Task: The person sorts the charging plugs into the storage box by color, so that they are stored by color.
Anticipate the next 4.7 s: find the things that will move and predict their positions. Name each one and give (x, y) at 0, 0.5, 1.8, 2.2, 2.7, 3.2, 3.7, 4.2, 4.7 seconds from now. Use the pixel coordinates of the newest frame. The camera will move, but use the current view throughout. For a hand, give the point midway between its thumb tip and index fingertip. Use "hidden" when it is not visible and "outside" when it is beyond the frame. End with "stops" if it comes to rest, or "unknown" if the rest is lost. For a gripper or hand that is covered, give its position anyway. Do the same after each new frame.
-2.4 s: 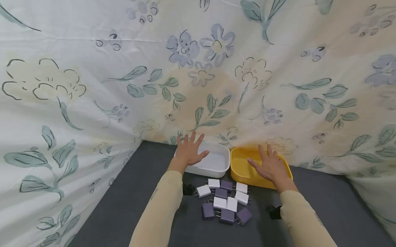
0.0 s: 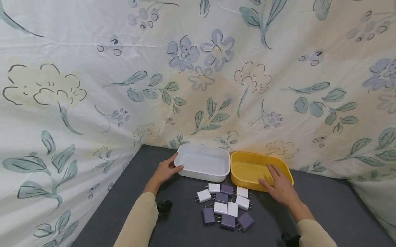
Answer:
right hand: (265, 172) (265, 176) (254, 200) (250, 208) (249, 214) (249, 217) stops

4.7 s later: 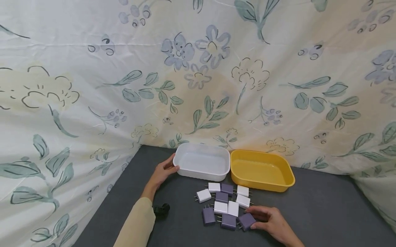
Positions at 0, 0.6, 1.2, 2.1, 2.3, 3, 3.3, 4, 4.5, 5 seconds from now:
purple charging plug: (247, 220) (248, 218) (251, 213) (252, 205) (253, 204) (253, 198) (253, 195) (252, 190) (252, 185) (252, 183)
right hand: (250, 218) (252, 216) (255, 209) (256, 203) (257, 202) (258, 196) (257, 194) (257, 188) (257, 184) (257, 181)

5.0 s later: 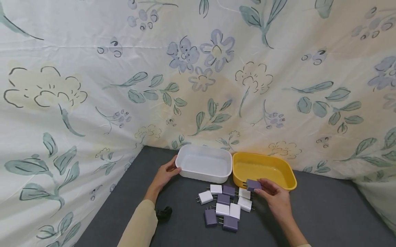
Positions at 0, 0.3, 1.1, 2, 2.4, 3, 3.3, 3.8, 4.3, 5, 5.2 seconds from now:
purple charging plug: (254, 185) (254, 182) (253, 175) (253, 171) (251, 168) (253, 165) (254, 164) (256, 163) (256, 170) stops
right hand: (259, 183) (259, 180) (259, 173) (259, 169) (256, 166) (258, 163) (259, 162) (262, 161) (266, 162) (264, 163) (262, 164)

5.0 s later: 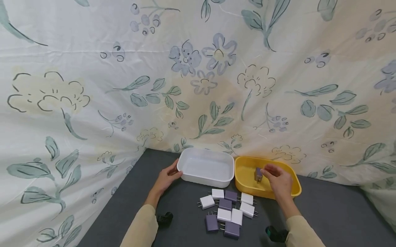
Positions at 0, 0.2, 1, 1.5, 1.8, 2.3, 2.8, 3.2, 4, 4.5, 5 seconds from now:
right hand: (267, 167) (265, 168) (265, 173) (264, 178) (263, 182) (262, 188) (259, 195) (255, 199) (254, 204) (253, 206) (252, 207)

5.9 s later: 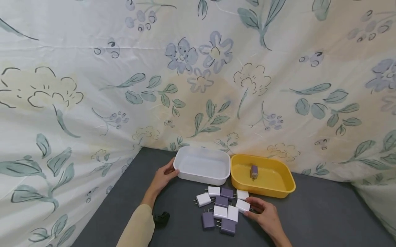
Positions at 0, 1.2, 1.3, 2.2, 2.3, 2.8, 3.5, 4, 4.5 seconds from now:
white charging plug: (243, 206) (244, 205) (244, 205) (238, 201) (236, 201) (232, 197) (224, 194) (223, 191) (223, 186)
right hand: (246, 207) (248, 205) (248, 205) (243, 201) (241, 200) (237, 198) (229, 196) (227, 192) (227, 187)

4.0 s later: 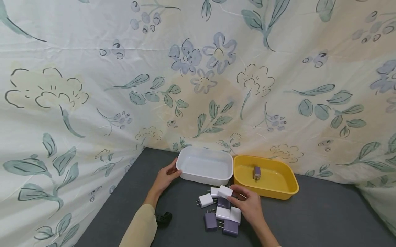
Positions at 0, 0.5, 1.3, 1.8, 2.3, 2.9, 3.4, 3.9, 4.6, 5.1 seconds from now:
white charging plug: (225, 192) (226, 187) (224, 177) (222, 175) (223, 174) (221, 171) (218, 169) (219, 166) (219, 177) (219, 177)
right hand: (230, 193) (230, 188) (230, 178) (227, 176) (228, 174) (226, 170) (223, 168) (223, 165) (223, 164) (225, 168)

